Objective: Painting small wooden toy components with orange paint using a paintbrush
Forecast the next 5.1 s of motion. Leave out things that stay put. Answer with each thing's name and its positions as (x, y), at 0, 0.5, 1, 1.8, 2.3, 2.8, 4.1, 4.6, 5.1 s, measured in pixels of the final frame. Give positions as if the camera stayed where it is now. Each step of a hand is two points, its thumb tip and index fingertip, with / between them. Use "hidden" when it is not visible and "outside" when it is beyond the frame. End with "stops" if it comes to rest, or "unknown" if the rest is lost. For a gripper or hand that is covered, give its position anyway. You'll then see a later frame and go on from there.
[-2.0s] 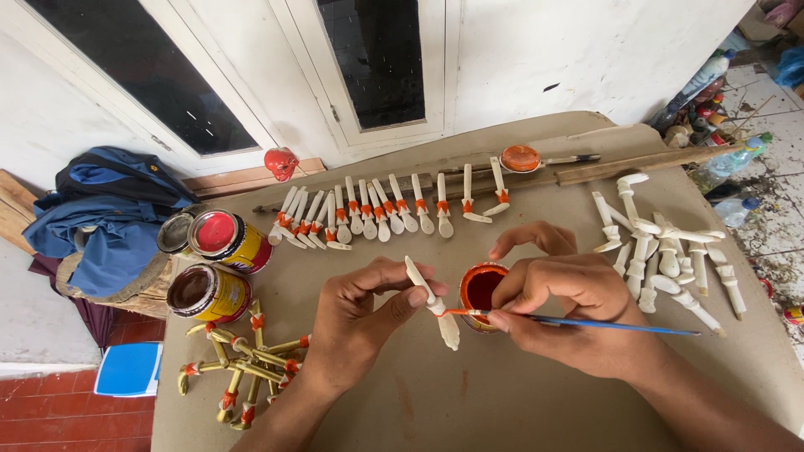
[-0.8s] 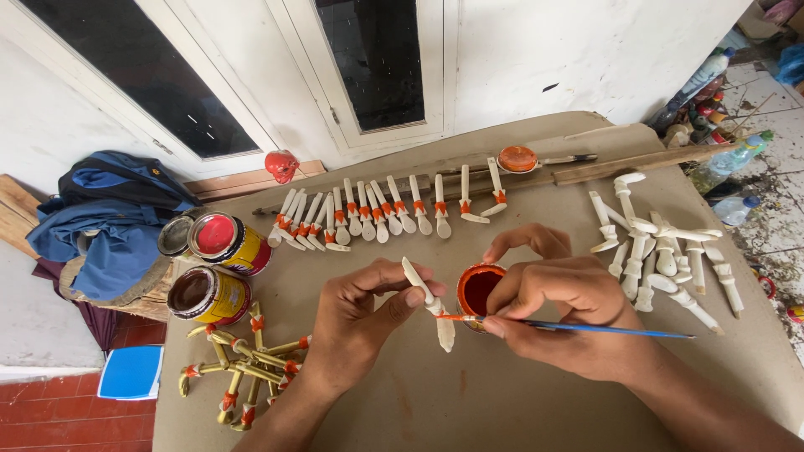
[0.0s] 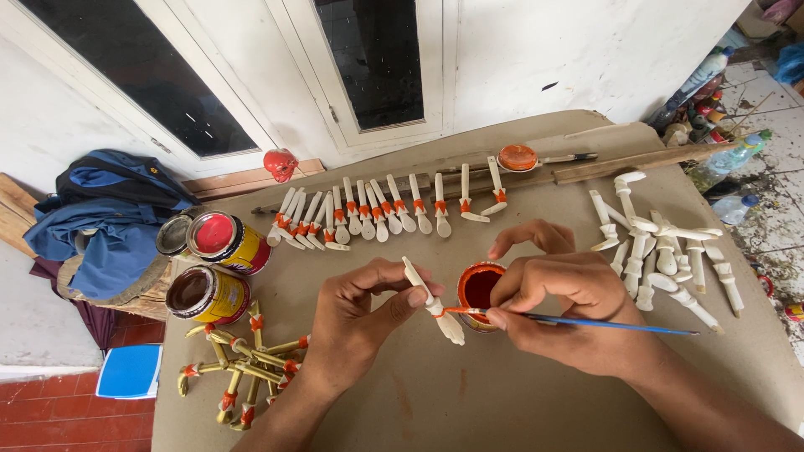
thin blue paintbrush: (570, 321) (567, 329) (572, 323) (570, 326) (572, 332) (573, 333) (571, 337) (574, 344) (575, 343)
left hand: (428, 293)/(435, 286) (429, 296)/(431, 288) (429, 296)/(432, 288) (431, 297)/(433, 294) (432, 298)/(430, 291) (433, 300)/(427, 292) (437, 301)/(427, 294) stops
right hand: (488, 314)/(526, 318) (484, 321)/(526, 324) (490, 315)/(529, 320) (486, 315)/(526, 323) (484, 324)/(527, 327) (486, 319)/(527, 327) (482, 323)/(522, 333) (482, 330)/(526, 342) (485, 324)/(529, 335)

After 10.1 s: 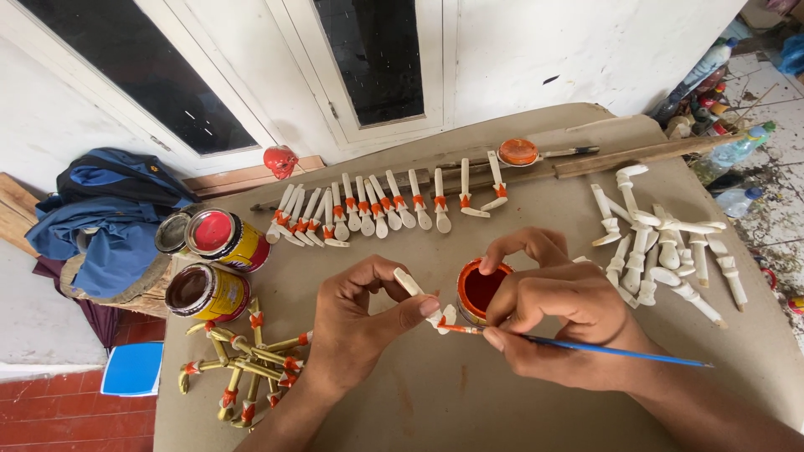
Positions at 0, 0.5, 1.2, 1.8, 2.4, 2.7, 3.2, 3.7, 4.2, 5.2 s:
small white wooden toy leg: (427, 309) (428, 304) (428, 312) (429, 312) (428, 309) (423, 304) (425, 282) (421, 282) (421, 282) (418, 290)
thin blue paintbrush: (575, 347) (588, 339) (579, 344) (588, 341) (579, 356) (579, 355) (620, 285) (540, 270) (530, 264) (628, 251)
left hand: (437, 302)/(413, 300) (434, 299)/(411, 297) (434, 305)/(412, 304) (436, 307)/(412, 303) (437, 304)/(408, 303) (437, 301)/(405, 302) (419, 283)/(412, 272) stops
right hand: (484, 328)/(533, 341) (493, 321)/(539, 333) (489, 334)/(530, 338) (494, 326)/(543, 332) (485, 337)/(532, 346) (487, 327)/(529, 340) (549, 304)/(541, 278) (501, 288)/(500, 288) (488, 280)/(509, 285) (561, 268)/(537, 272)

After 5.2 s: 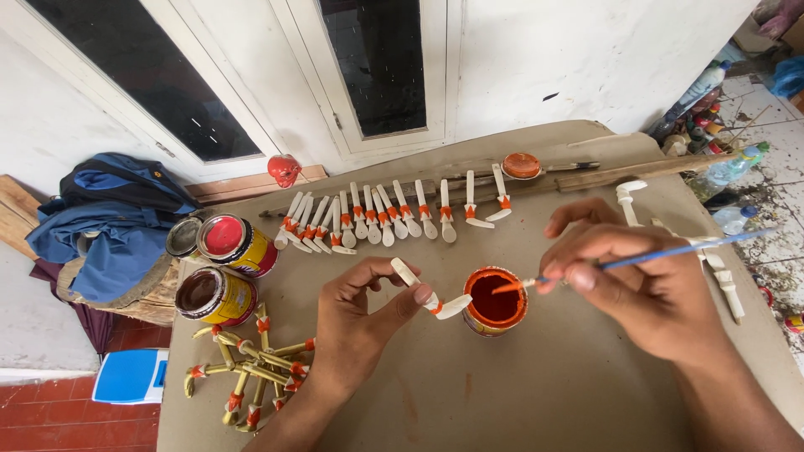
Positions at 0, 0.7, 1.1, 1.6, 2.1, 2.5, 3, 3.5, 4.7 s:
small white wooden toy leg: (427, 296) (427, 309) (426, 312) stops
thin blue paintbrush: (632, 260) (584, 344) (577, 346) (578, 344) (574, 339) (572, 352) (578, 351) (580, 350) (564, 358)
left hand: (428, 290)/(417, 278) (441, 305)/(425, 301) (442, 306)/(422, 305) stops
right hand: (568, 276)/(544, 280) (485, 341)/(526, 340) (479, 343)/(519, 341) (480, 340)/(519, 341) (478, 332)/(517, 340) (472, 345)/(514, 348) (479, 333)/(519, 340) (479, 333)/(518, 343) (465, 339)/(503, 349)

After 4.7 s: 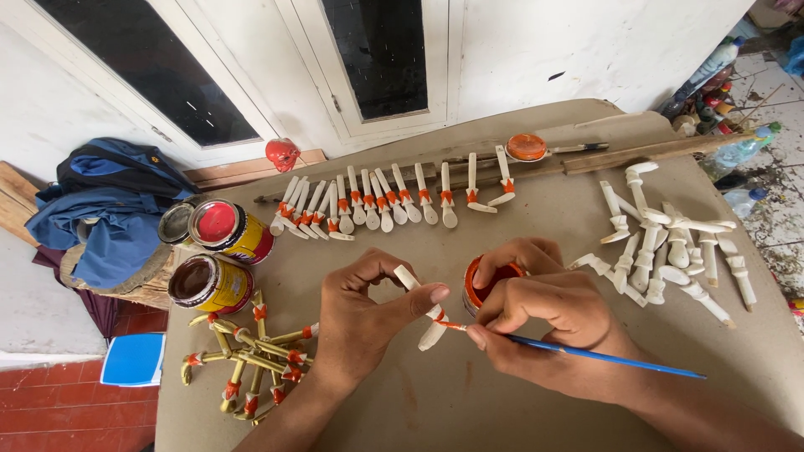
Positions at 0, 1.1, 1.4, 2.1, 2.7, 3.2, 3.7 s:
thin blue paintbrush: (572, 350) (579, 350) (576, 348) (582, 340) (575, 343) (592, 340) (601, 329)
right hand: (466, 331)/(507, 341) (472, 326)/(516, 340) (470, 326)/(515, 336) (476, 321)/(516, 334) (472, 326)/(516, 337) (484, 325)/(527, 336) (492, 313)/(542, 322)

